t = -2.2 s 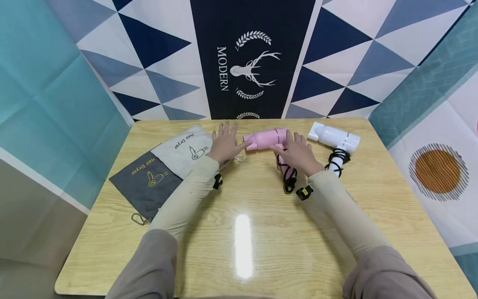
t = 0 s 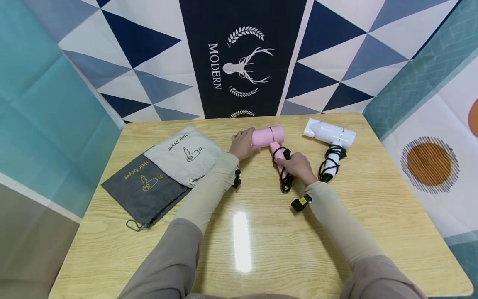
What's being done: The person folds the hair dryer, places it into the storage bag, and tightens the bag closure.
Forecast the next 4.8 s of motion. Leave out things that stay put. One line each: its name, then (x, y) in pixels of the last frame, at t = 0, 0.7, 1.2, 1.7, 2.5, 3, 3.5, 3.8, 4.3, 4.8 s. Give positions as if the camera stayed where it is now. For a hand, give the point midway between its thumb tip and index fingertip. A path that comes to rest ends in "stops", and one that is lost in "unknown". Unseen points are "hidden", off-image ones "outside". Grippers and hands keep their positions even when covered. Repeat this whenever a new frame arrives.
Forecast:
pink hair dryer with black cord: (272, 141) (270, 138) (267, 136) (257, 137) (256, 141) (252, 147) (247, 154) stops
left hand: (266, 138) (262, 135) (258, 134) (249, 136) (246, 141) (248, 133) (253, 139) (253, 140) (254, 135) (249, 134)
right hand: (290, 164) (290, 161) (287, 159) (278, 158) (275, 160) (276, 165) (276, 172) (275, 172) (276, 167) (274, 163)

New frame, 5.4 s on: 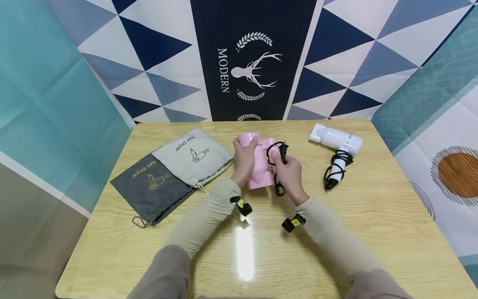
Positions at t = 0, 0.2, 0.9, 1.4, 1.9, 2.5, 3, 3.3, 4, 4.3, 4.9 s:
left hand: (257, 135) (258, 138) (257, 140) (256, 139) (253, 137) (248, 136) (254, 138) (255, 139) (243, 146) (231, 159) (222, 172)
right hand: (281, 158) (281, 158) (280, 158) (279, 159) (279, 158) (276, 153) (282, 153) (284, 151) (288, 151) stops

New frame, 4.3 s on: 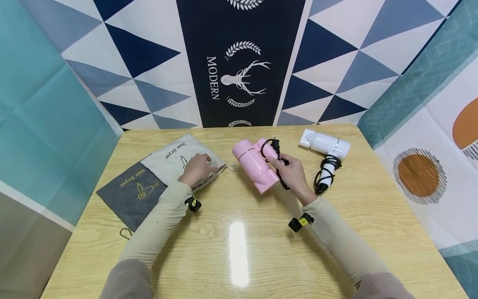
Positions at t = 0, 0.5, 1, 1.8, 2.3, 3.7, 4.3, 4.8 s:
pink hair dryer with black cord: (258, 164) (261, 165) (260, 166) (251, 172) (248, 175) (242, 176) (241, 178) (245, 172)
light gray drawstring bag: (182, 162) (183, 163) (183, 162) (192, 162) (196, 163) (206, 162) (212, 159) (224, 156)
left hand: (222, 165) (213, 178) (211, 172) (227, 161) (232, 157) (251, 151) (255, 148) (247, 158)
right hand: (280, 156) (280, 158) (280, 160) (272, 165) (269, 167) (256, 169) (249, 170) (259, 165)

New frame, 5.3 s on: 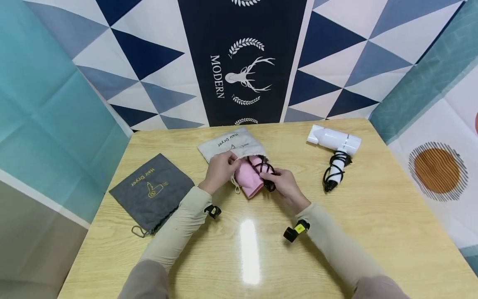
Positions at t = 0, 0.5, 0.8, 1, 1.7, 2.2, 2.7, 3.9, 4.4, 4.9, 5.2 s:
left hand: (247, 162) (256, 167) (260, 171) (260, 176) (253, 175) (253, 175) (254, 177) (245, 180) (233, 183) (229, 186) (229, 185)
right hand: (271, 173) (269, 166) (266, 165) (263, 165) (267, 177) (270, 176) (264, 172) (268, 168) (279, 165) (277, 164) (275, 165)

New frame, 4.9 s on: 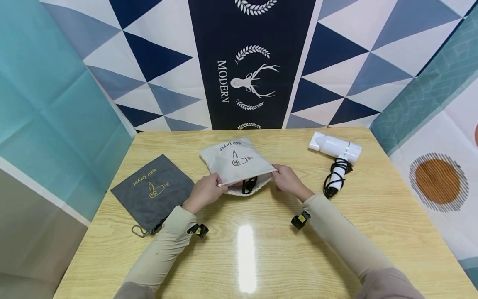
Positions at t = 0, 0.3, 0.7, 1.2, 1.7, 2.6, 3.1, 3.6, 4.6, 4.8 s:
left hand: (231, 188) (232, 187) (234, 190) (228, 192) (216, 190) (215, 186) (209, 184) (197, 185) (194, 168) (190, 170)
right hand: (278, 168) (276, 169) (277, 170) (281, 185) (284, 183) (287, 179) (293, 177) (305, 176) (302, 165) (305, 166)

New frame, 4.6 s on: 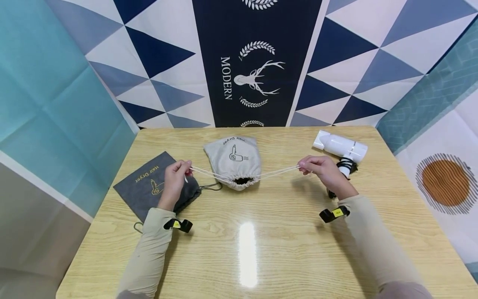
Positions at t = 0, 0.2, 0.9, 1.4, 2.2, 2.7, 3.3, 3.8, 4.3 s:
light gray drawstring bag: (235, 160) (235, 159) (236, 159) (237, 160) (237, 159) (238, 161) (238, 161) (240, 161) (252, 171)
left hand: (196, 167) (193, 170) (195, 167) (200, 161) (192, 165) (188, 165) (185, 164) (190, 157) (203, 156)
right hand: (306, 165) (310, 166) (316, 164) (318, 167) (320, 161) (323, 161) (327, 163) (335, 166) (349, 186)

